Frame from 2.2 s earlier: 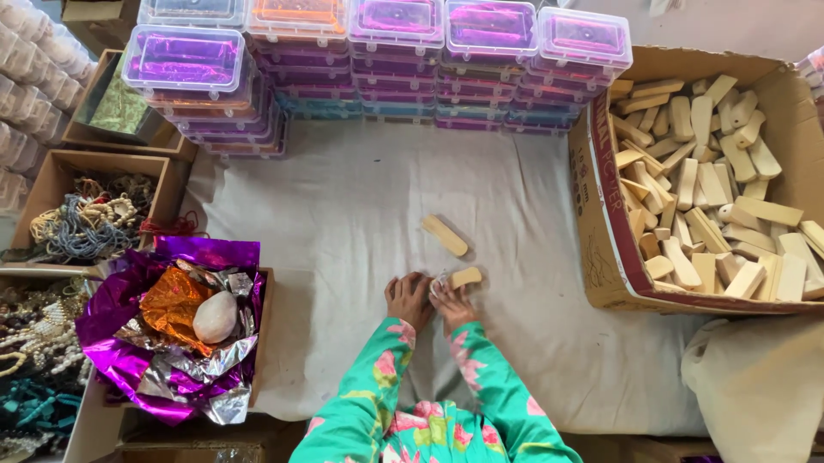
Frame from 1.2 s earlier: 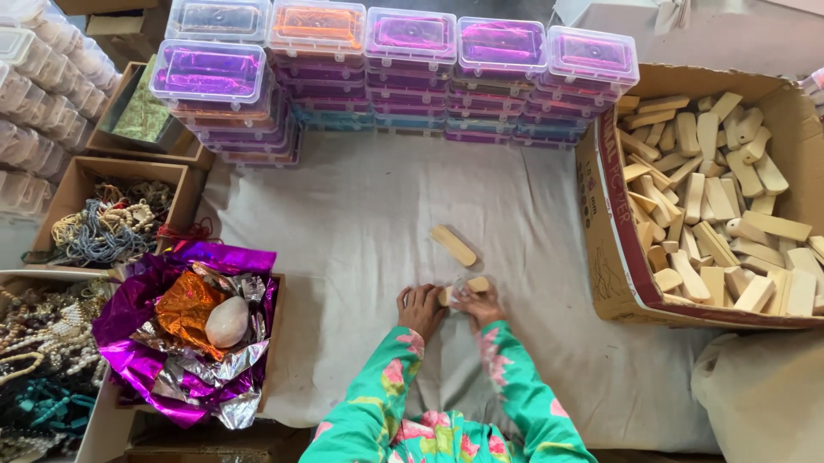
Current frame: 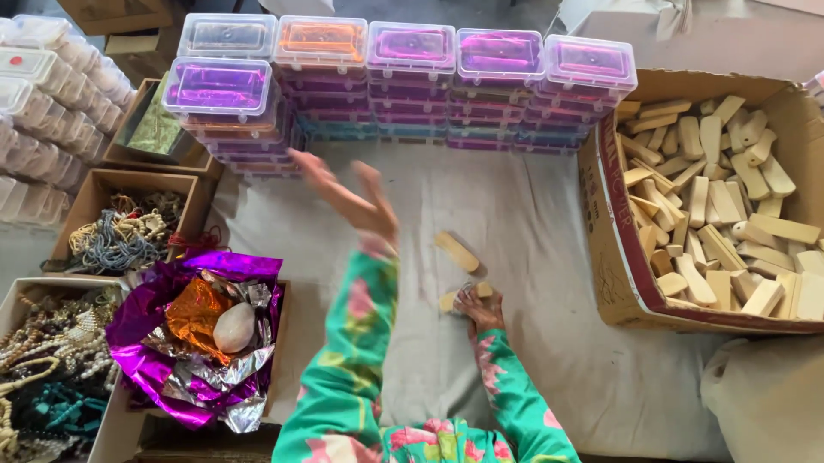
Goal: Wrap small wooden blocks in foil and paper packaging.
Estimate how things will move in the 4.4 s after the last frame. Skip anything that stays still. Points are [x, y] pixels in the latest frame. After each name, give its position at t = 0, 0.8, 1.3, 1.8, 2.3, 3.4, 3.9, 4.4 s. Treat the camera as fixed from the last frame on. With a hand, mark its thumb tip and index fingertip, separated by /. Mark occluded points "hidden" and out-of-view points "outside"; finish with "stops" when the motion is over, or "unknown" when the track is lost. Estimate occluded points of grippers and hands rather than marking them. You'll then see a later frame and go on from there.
small crumpled whitish paper piece: [467, 293] [496, 284] [480, 285] [477, 281] [481, 279] [466, 293] [487, 268] [484, 279]
left hand: [365, 173]/[313, 159] [447, 312]/[454, 293] [447, 312]/[447, 291] [446, 311]/[448, 289] [449, 311]/[449, 287] [452, 305]/[450, 286] [461, 300]/[461, 295] [464, 305]/[461, 296]
right hand: [472, 317]/[454, 303] [501, 289]/[492, 275] [482, 297]/[473, 287] [480, 299]/[469, 287] [485, 297]/[474, 284] [470, 306]/[460, 292] [491, 291]/[479, 277] [487, 298]/[472, 285]

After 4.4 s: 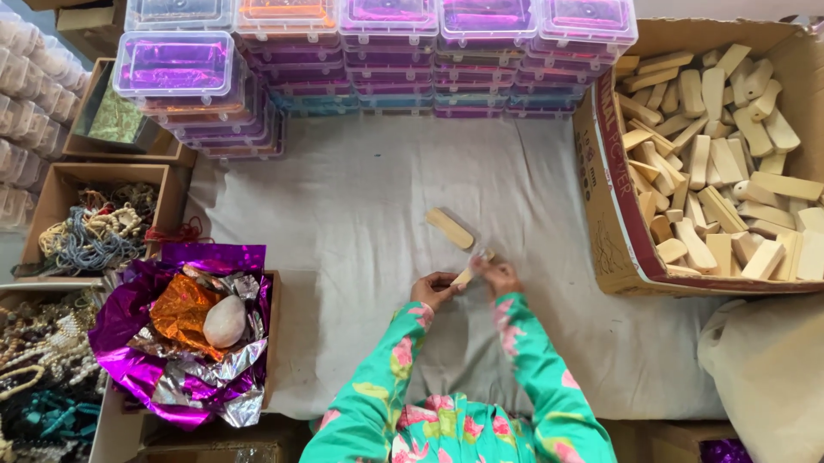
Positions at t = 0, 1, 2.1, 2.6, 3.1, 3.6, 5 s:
small crumpled whitish paper piece: [480, 260] [482, 257] [483, 249] [486, 250] [485, 252] [483, 251] [493, 246]
left hand: [462, 287]/[458, 278] [460, 288]/[458, 278] [460, 284]/[457, 275] [459, 284]/[457, 274] [460, 283]/[458, 274] [458, 285]/[457, 275] [449, 286]/[438, 262]
right hand: [484, 279]/[469, 267] [487, 282]/[471, 267] [489, 269]/[475, 255] [493, 268]/[477, 251] [492, 264]/[479, 253] [485, 266]/[474, 255] [500, 258]/[496, 239]

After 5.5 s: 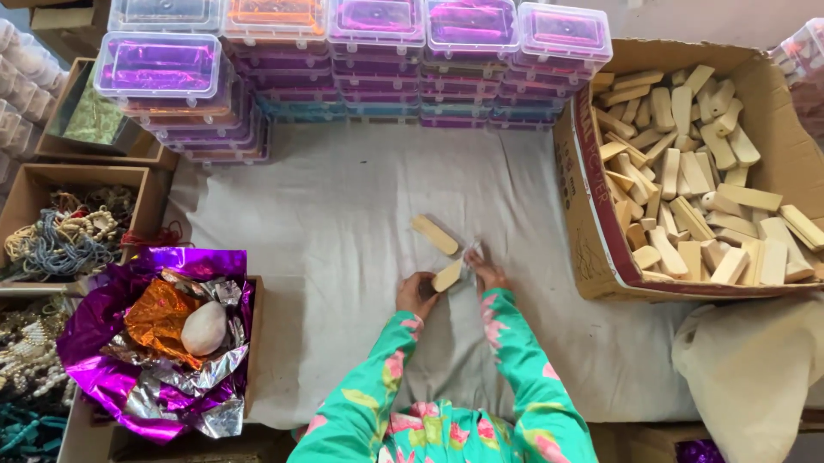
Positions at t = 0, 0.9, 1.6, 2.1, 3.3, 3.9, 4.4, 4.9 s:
small crumpled whitish paper piece: [471, 255] [452, 261] [459, 257] [465, 257] [465, 263] [442, 272] stops
right hand: [477, 272]/[466, 255] [458, 280]/[447, 269] [455, 276]/[456, 258] [466, 270]/[460, 258] [465, 283]/[456, 270] [447, 291]/[437, 280] stops

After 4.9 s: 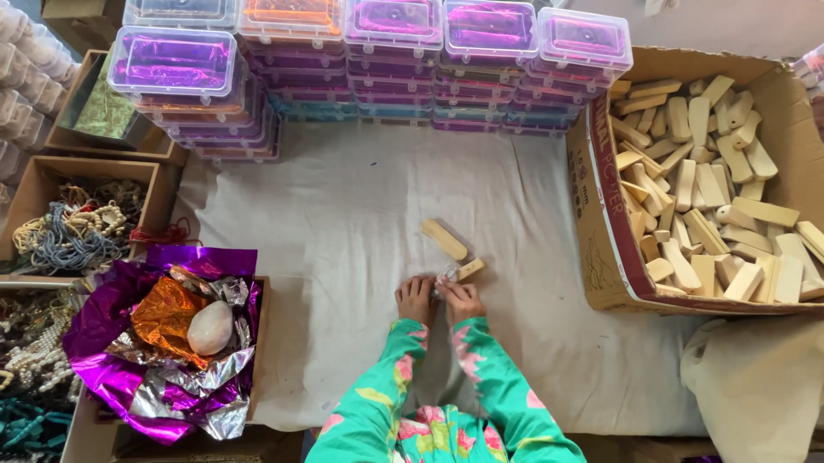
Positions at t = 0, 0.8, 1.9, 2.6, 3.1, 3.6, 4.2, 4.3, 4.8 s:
small crumpled whitish paper piece: [447, 277] [474, 261] [474, 261] [474, 265] [471, 265] [475, 264] [477, 258] [470, 259] [481, 264]
right hand: [452, 293]/[441, 283] [473, 278]/[465, 265] [477, 276]/[468, 264] [477, 273]/[469, 261] [472, 277]/[463, 266] [472, 281]/[462, 272] [473, 273]/[464, 262] [467, 278]/[458, 267] [477, 280]/[468, 268]

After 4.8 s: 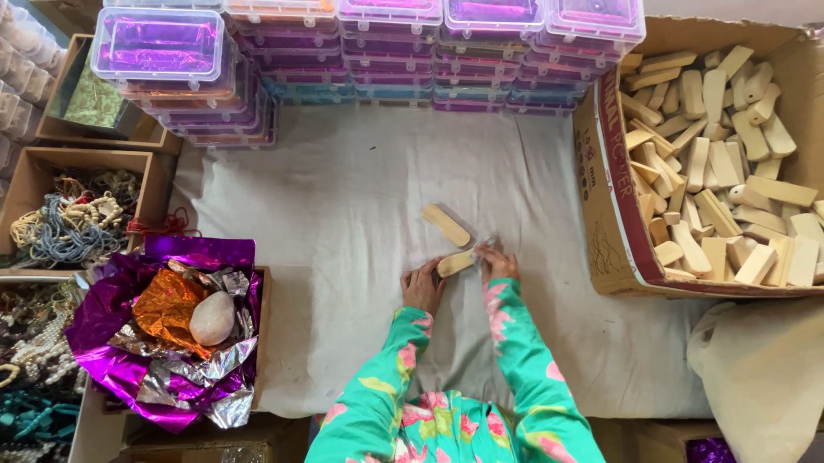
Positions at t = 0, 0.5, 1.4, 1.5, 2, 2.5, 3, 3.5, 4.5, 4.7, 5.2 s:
small crumpled whitish paper piece: [485, 246] [484, 242] [461, 251] [479, 241] [458, 256] [461, 259] [456, 258] [478, 242] [468, 247] [476, 249] [482, 250]
right hand: [481, 262]/[472, 250] [480, 256]/[471, 246] [466, 267]/[456, 256] [478, 257]/[468, 248] [464, 269]/[457, 261] [466, 275]/[458, 264] [459, 275]/[452, 264] [476, 263]/[471, 253] [471, 264]/[461, 251] [477, 269]/[467, 254] [481, 268]/[471, 254]

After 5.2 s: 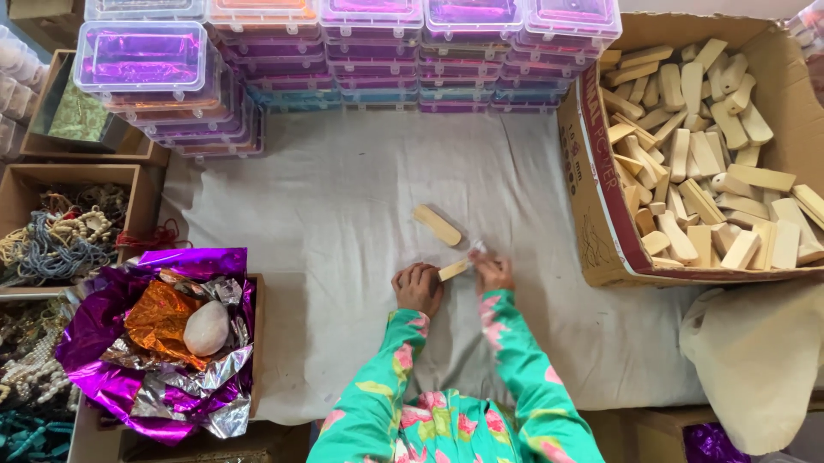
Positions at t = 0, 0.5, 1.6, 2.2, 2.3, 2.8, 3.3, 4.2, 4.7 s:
small pale wooden block: [458, 266] [455, 272] [454, 267] [449, 264] [450, 266] [467, 265] [476, 252] stops
small pale wooden block: [438, 225] [438, 225] [438, 225] [438, 225] [438, 225] [438, 225] [439, 226] [461, 255] [461, 263]
small crumpled whitish paper piece: [476, 251] [463, 261] [453, 269] [469, 254] [471, 255] [489, 273] [505, 278] [488, 235] [458, 263]
left hand: [441, 285]/[437, 269] [443, 286]/[438, 269] [441, 283]/[428, 258] [438, 281]/[421, 253] [439, 281]/[422, 254] [443, 279]/[432, 259] [453, 250]/[463, 232] [450, 273]/[433, 260] [442, 288]/[434, 266]
right hand: [477, 269]/[466, 255] [464, 276]/[453, 264] [461, 274]/[452, 264] [467, 269]/[459, 258] [469, 271]/[461, 259] [492, 271]/[488, 261] [501, 294]/[496, 282] [493, 244]/[493, 231] [463, 287]/[452, 276]

